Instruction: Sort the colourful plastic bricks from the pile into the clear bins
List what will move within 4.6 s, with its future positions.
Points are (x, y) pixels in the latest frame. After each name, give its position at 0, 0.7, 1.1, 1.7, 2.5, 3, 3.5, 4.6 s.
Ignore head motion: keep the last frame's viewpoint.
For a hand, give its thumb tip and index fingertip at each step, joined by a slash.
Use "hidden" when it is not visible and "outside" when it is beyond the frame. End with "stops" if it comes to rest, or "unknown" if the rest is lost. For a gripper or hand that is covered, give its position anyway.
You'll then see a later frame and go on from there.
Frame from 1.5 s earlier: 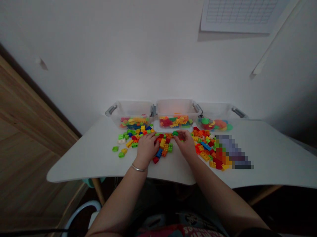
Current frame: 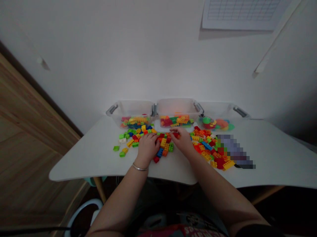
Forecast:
small red brick: (169, 135) (166, 136) (166, 137) (169, 134) (182, 105) hidden hidden hidden
right hand: (171, 133)/(170, 130) (164, 139)/(163, 133) (164, 140)/(164, 134) (168, 137)/(168, 133) (182, 107)/(184, 103) (183, 107)/(185, 101) (172, 136)/(169, 133) (177, 145)/(171, 141)

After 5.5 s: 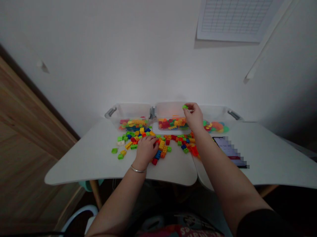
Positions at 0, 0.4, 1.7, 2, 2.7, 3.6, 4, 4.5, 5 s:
lime green brick: (185, 107) (179, 114) hidden hidden hidden hidden hidden hidden hidden
lime green brick: (169, 149) (169, 149) (170, 149) (171, 147) (170, 138) (175, 110) hidden hidden hidden
right hand: (184, 109)/(185, 106) (180, 114)/(179, 111) (169, 150)/(168, 146) (171, 149)/(170, 145) (171, 139)/(171, 136) (175, 111)/(177, 109) (174, 113)/(175, 112) (174, 119)/(175, 116) (168, 144)/(164, 141)

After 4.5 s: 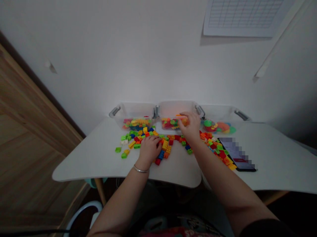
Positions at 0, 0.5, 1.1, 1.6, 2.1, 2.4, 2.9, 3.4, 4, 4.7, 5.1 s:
small red brick: (171, 142) (171, 142) (171, 143) (173, 144) (179, 129) (184, 105) (181, 109) hidden hidden hidden hidden
right hand: (179, 119)/(179, 116) (172, 144)/(167, 141) (174, 144)/(170, 140) (174, 145)/(174, 143) (179, 131)/(180, 128) (184, 108)/(187, 106) (180, 110)/(182, 109) (182, 110)/(183, 108) (176, 143)/(173, 141) (175, 145)/(174, 142) (176, 145)/(175, 144)

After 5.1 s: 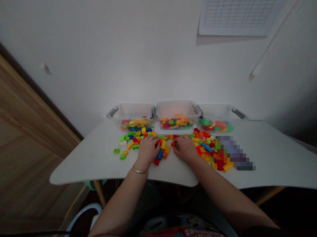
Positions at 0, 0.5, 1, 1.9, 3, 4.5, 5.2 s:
small orange brick: (173, 144) (180, 131) (180, 103) (175, 116) hidden hidden hidden
long yellow brick: (163, 145) (163, 145) (163, 145) (163, 145) (163, 145) (168, 140) (182, 108)
right hand: (174, 145)/(174, 144) (181, 134)/(181, 130) (181, 106)/(182, 103) (177, 111)/(178, 110) (171, 127)/(169, 124) (172, 143)/(170, 139) (185, 112)/(187, 110)

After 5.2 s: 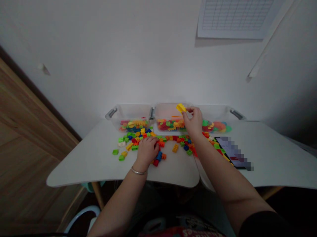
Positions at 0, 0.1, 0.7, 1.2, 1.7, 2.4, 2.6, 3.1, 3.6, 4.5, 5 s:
golden yellow brick: (175, 149) (175, 149) (175, 149) (175, 149) (175, 149) (180, 136) (189, 120) (177, 112) hidden hidden hidden
right hand: (184, 113)/(186, 111) (183, 111)/(184, 110) (182, 113)/(183, 113) (176, 140)/(175, 138) (174, 151)/(174, 144) (179, 140)/(183, 135) (186, 124)/(194, 115) (177, 113)/(181, 106) (178, 114)/(180, 108) (165, 147)/(163, 143) (167, 146)/(165, 145)

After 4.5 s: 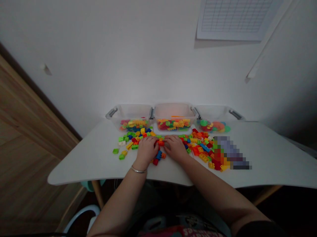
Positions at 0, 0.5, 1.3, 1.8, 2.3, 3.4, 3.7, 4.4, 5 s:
long orange brick: (161, 143) (161, 143) (165, 145) (166, 142) (163, 144) (177, 105) (176, 111) hidden hidden
left hand: (157, 143)/(159, 140) (157, 143)/(159, 141) (158, 144)/(160, 141) (158, 141)/(160, 138) (155, 139)/(156, 139) (158, 144)/(161, 143) (158, 143)/(160, 143) (149, 140)/(152, 137) (152, 140)/(150, 140)
right hand: (165, 146)/(162, 142) (166, 145)/(165, 144) (169, 147)/(168, 143) (170, 143)/(167, 141) (168, 145)/(165, 143) (177, 108)/(179, 107) (176, 112)/(178, 111) (172, 123)/(170, 121) (165, 145)/(161, 142)

